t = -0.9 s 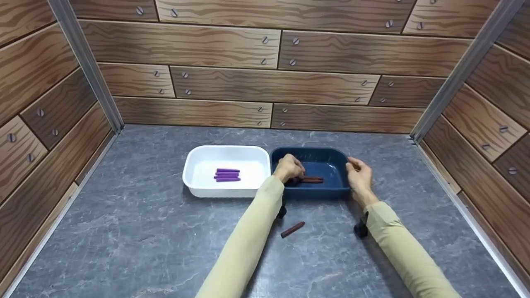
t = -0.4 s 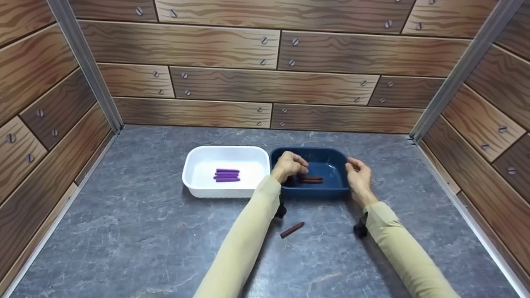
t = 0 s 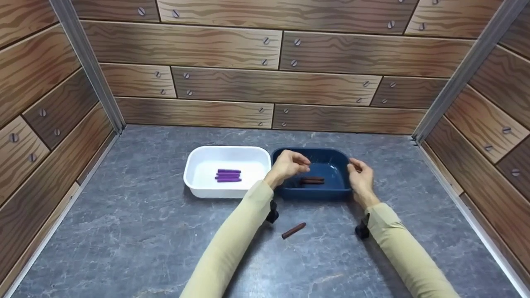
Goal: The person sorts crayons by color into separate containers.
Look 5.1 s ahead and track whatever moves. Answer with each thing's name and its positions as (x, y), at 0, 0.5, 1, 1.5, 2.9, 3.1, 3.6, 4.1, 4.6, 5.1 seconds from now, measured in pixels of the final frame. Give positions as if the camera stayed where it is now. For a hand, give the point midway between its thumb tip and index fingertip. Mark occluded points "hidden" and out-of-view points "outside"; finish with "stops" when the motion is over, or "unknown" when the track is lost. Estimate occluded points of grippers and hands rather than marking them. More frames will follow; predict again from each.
brown crayon: (293, 230) (293, 230) (293, 230) (293, 230) (295, 231) (296, 232) (299, 225) (304, 212) (308, 198) (306, 180)
left hand: (316, 170) (310, 177) (304, 191) (297, 210) (297, 235) (296, 235) (298, 229) (303, 217) (306, 204) (307, 188)

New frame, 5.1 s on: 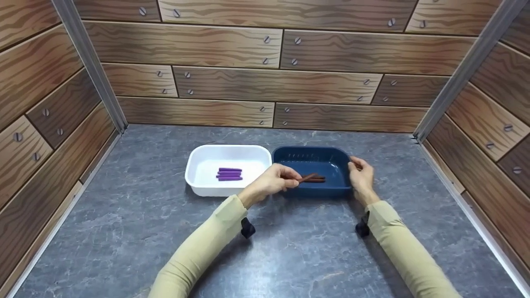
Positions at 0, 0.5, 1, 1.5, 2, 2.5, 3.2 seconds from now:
brown crayon: (306, 178) (309, 167) (310, 160) (316, 160) (313, 169) (311, 173) (313, 175)
left hand: (307, 186) (309, 175) (311, 168) (316, 167) (313, 170) stops

